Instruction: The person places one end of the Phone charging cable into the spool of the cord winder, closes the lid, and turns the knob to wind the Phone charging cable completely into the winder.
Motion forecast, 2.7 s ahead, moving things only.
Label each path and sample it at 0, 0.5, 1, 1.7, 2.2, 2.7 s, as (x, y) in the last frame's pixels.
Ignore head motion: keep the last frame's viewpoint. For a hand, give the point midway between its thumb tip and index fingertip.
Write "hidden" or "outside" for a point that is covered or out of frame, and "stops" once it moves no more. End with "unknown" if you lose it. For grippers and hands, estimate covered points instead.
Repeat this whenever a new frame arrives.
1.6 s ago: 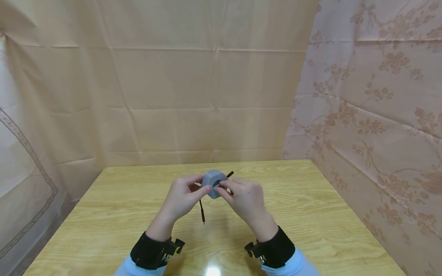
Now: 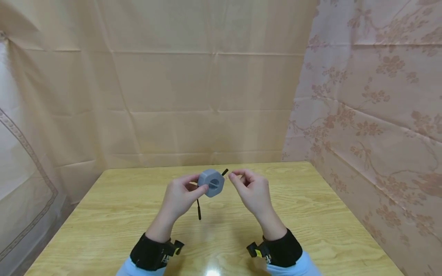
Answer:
gray hexagonal cord winder: (211, 183) (210, 184) (211, 189) (213, 197) (215, 193) (216, 188)
black phone charging cable: (199, 207) (196, 207) (192, 210) (195, 215) (200, 214) (206, 212)
left hand: (208, 182) (205, 182) (207, 184) (211, 192) stops
right hand: (230, 176) (241, 169) (229, 181) (216, 200) (218, 195) (221, 192)

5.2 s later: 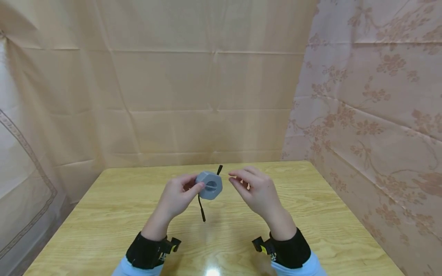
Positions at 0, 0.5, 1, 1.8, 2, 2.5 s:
gray hexagonal cord winder: (209, 186) (210, 192) (211, 198) (214, 193) (215, 191) (219, 185)
black phone charging cable: (201, 207) (198, 212) (198, 218) (210, 218) (215, 214) (219, 208)
left hand: (205, 181) (207, 184) (209, 192) (212, 190) (215, 189) (219, 186)
right hand: (229, 179) (222, 189) (213, 200) (219, 196) (222, 194) (227, 189)

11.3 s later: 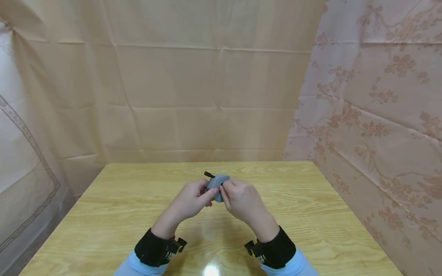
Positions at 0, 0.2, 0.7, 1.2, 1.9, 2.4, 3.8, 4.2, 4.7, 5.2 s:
gray hexagonal cord winder: (218, 186) (217, 186) (217, 183) (210, 183) (214, 201) (218, 186) (212, 186) (214, 194) (216, 189) (216, 186)
black phone charging cable: (209, 175) (208, 174) (205, 172) (198, 167) (213, 181) (210, 173) (200, 172) (208, 179) (208, 174) (208, 173)
left hand: (217, 191) (217, 191) (215, 188) (204, 181) (213, 195) (216, 190) (209, 188) (213, 195) (215, 191) (216, 188)
right hand: (223, 192) (224, 191) (221, 187) (231, 182) (219, 203) (223, 191) (229, 184) (218, 196) (222, 194) (221, 190)

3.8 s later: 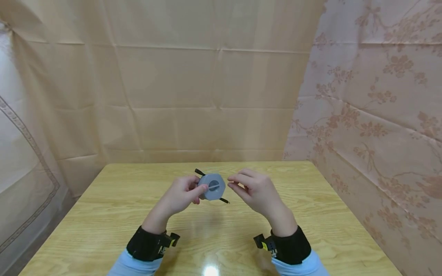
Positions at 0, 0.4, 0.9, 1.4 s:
black phone charging cable: (200, 172) (208, 179) (208, 174) (208, 173)
right hand: (228, 184) (218, 196) (221, 194) (221, 190)

